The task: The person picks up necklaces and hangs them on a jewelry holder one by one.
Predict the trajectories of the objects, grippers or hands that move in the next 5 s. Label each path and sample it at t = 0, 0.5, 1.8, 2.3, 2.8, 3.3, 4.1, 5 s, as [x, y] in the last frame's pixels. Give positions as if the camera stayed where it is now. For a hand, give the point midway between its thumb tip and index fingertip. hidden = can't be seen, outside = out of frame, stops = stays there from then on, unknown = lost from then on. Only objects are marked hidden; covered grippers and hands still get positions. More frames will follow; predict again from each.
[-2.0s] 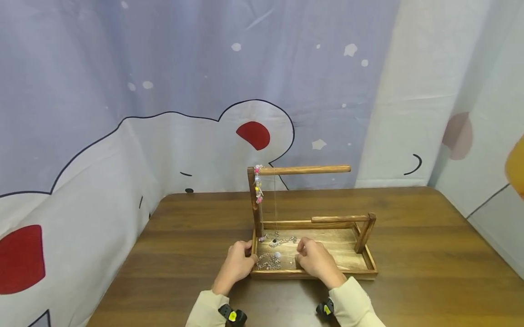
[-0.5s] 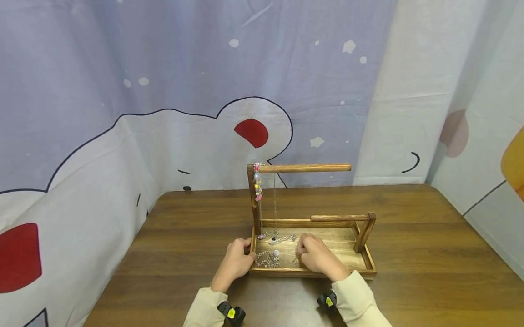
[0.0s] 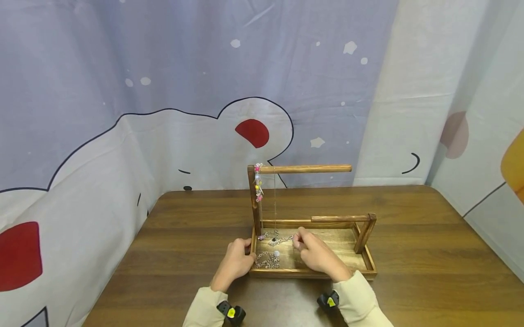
thin gold necklace with pearl pendant: [293, 254] [292, 253] [286, 241] [291, 231] [292, 220] [303, 209] [316, 205] [334, 202]
right hand: [296, 245] [293, 241] [290, 215] [287, 206] [292, 194] [305, 180] [318, 172] [340, 166]

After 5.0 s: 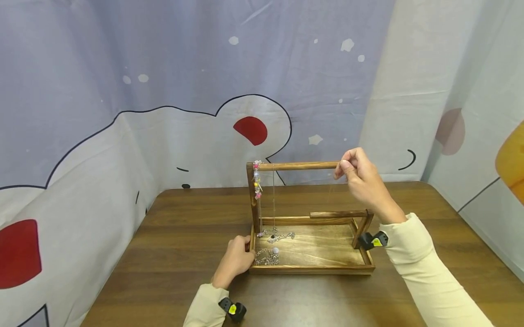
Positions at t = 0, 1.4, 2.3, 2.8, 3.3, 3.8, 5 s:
thin gold necklace with pearl pendant: [332, 198] [354, 188] [334, 182] [310, 184] [293, 189] [287, 191] [285, 194]
right hand: [338, 163] [354, 154] [328, 148] [305, 152] [287, 159] [284, 166] [275, 234]

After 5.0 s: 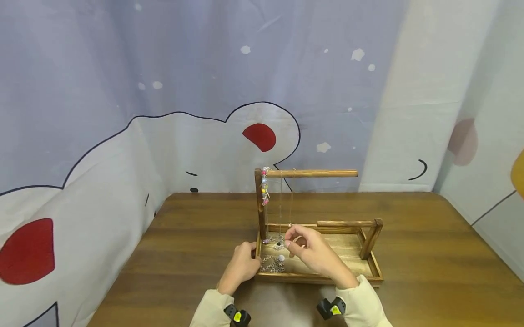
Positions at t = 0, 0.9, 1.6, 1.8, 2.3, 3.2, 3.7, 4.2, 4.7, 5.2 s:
silver chain necklace with round pendant: [273, 264] [273, 264] [284, 267] [285, 266] [286, 267] [288, 259] [292, 251] [298, 233] [313, 216] [334, 209]
right hand: [281, 241] [279, 261] [295, 260] [294, 260] [297, 258] [286, 238] [290, 224] [299, 197] [313, 178] [338, 172]

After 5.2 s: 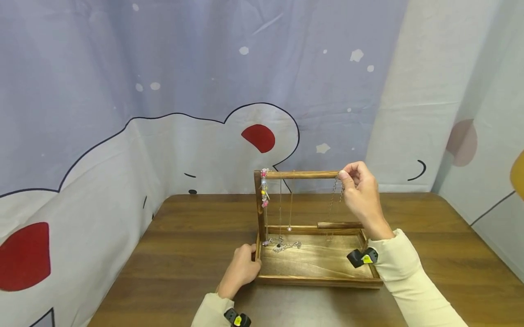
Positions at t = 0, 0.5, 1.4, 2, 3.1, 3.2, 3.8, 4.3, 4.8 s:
silver chain necklace with round pendant: [335, 211] [357, 209] [349, 204] [338, 207] [307, 209] [306, 209] [308, 209] [305, 205] [305, 205]
right hand: [338, 174] [361, 170] [354, 164] [340, 169] [307, 177] [307, 179] [306, 191] [303, 197] [293, 223]

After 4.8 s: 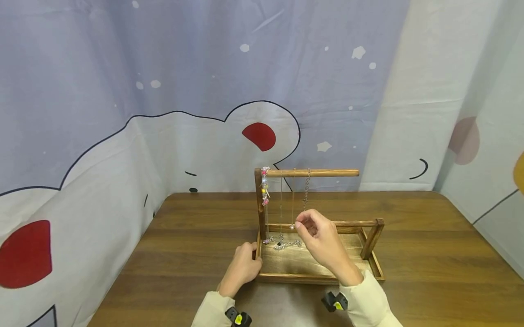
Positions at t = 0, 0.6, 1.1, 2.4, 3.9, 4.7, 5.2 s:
silver chain necklace with black pendant: [285, 244] [285, 244] [285, 244] [284, 248] [284, 247] [302, 237] [309, 219]
right hand: [294, 222] [282, 253] [284, 250] [293, 258] [288, 229] [302, 204] [312, 192]

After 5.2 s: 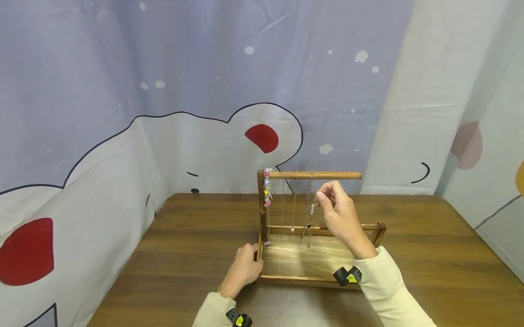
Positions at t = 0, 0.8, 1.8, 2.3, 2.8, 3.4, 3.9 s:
silver chain necklace with black pendant: [312, 221] [340, 211] [357, 202] [351, 201] [340, 203] [327, 206] [321, 207]
right hand: [315, 194] [345, 182] [361, 167] [355, 168] [341, 177] [328, 179] [324, 181]

